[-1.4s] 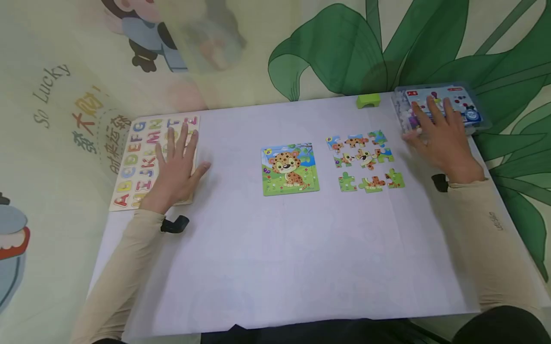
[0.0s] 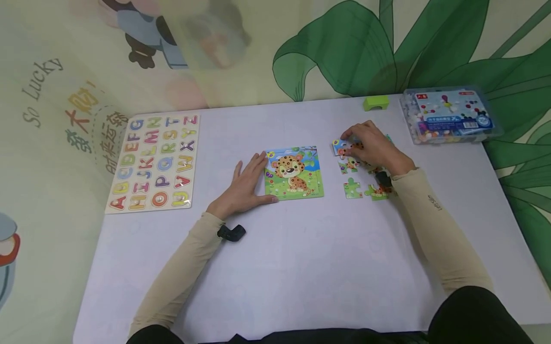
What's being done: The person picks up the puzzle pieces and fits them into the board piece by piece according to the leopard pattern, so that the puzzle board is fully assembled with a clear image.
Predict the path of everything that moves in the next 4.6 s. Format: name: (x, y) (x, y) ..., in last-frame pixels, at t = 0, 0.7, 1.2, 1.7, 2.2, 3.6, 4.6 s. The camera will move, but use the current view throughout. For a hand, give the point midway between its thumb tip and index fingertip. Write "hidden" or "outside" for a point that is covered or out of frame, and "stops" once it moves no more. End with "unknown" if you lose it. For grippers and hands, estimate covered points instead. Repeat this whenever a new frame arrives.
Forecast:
blue corner puzzle piece with yellow badge: (341, 147) (338, 147) (307, 146) (275, 158) stops
leopard forehead puzzle piece: (362, 146) (362, 146) (362, 146) (362, 146) (362, 146) (357, 144) (307, 149)
right hand: (343, 145) (341, 145) (311, 145) (279, 156) (278, 159) (358, 141) (310, 146)

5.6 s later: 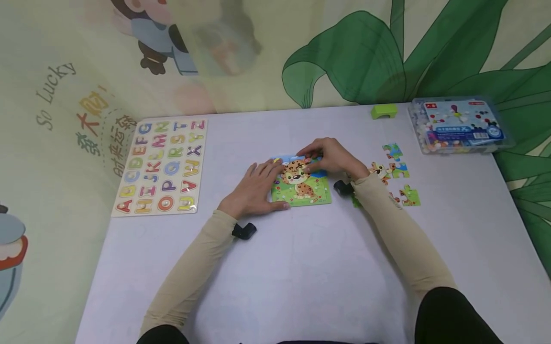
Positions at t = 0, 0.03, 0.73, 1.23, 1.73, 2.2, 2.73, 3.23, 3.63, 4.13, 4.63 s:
right hand: (300, 163) (300, 163) (299, 163) (299, 164) (298, 163) (297, 164) (299, 164) (303, 160) (340, 145) (387, 145) (391, 150)

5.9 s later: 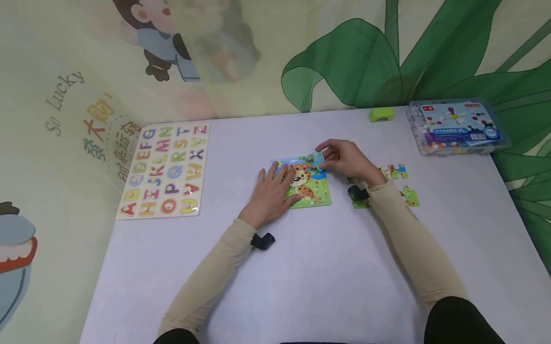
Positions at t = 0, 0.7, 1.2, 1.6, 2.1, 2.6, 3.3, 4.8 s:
left hand: (297, 182) (298, 182) (300, 181) (309, 177) (312, 177) (310, 179) (303, 177) (282, 186)
right hand: (318, 158) (313, 163) (312, 163) (310, 164) (310, 165) (327, 158) (359, 175) (354, 171)

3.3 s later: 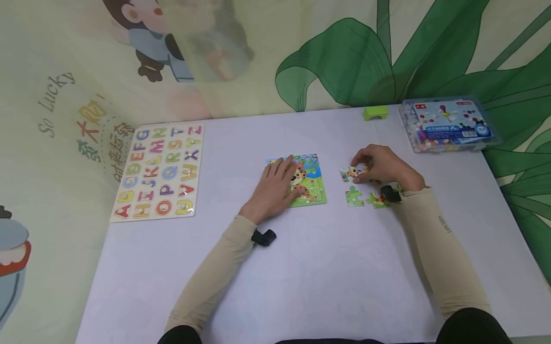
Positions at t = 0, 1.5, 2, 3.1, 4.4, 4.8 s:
leopard cheek edge puzzle piece: (350, 173) (345, 169) (309, 174) (280, 179) stops
left hand: (298, 176) (277, 186) stops
right hand: (353, 173) (348, 169) (308, 177) (284, 184) stops

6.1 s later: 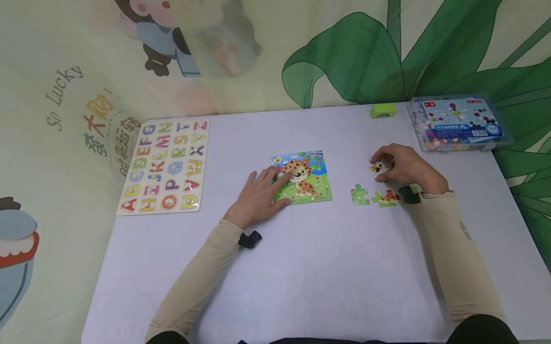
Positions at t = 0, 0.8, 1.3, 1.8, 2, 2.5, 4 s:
leopard face puzzle piece: (379, 167) (376, 167) (374, 167) (373, 169) (371, 169) (335, 167) (300, 173)
right hand: (374, 171) (375, 169) (371, 168) (376, 168) (373, 168) (339, 168) (305, 176)

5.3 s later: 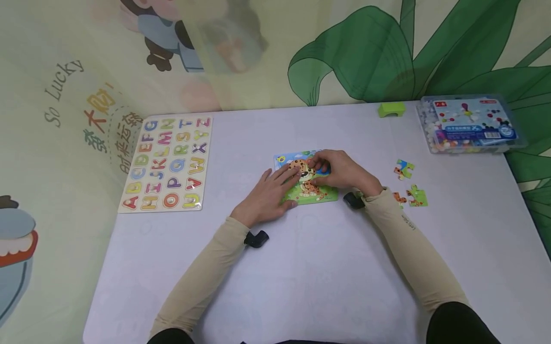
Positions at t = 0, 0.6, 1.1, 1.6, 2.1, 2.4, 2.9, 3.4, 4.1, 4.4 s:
blue and green edge puzzle piece with tail: (404, 169) (404, 169) (404, 169) (404, 169) (404, 169) (404, 169) (404, 169) (405, 167) (396, 169) (387, 164)
left hand: (298, 188) (299, 188) (299, 191) (298, 190) (297, 191) (298, 192) (299, 193) (300, 193) (305, 192) (311, 190)
right hand: (310, 176) (310, 176) (309, 177) (309, 175) (309, 175) (309, 175) (328, 168) (397, 165) (396, 167) (389, 157)

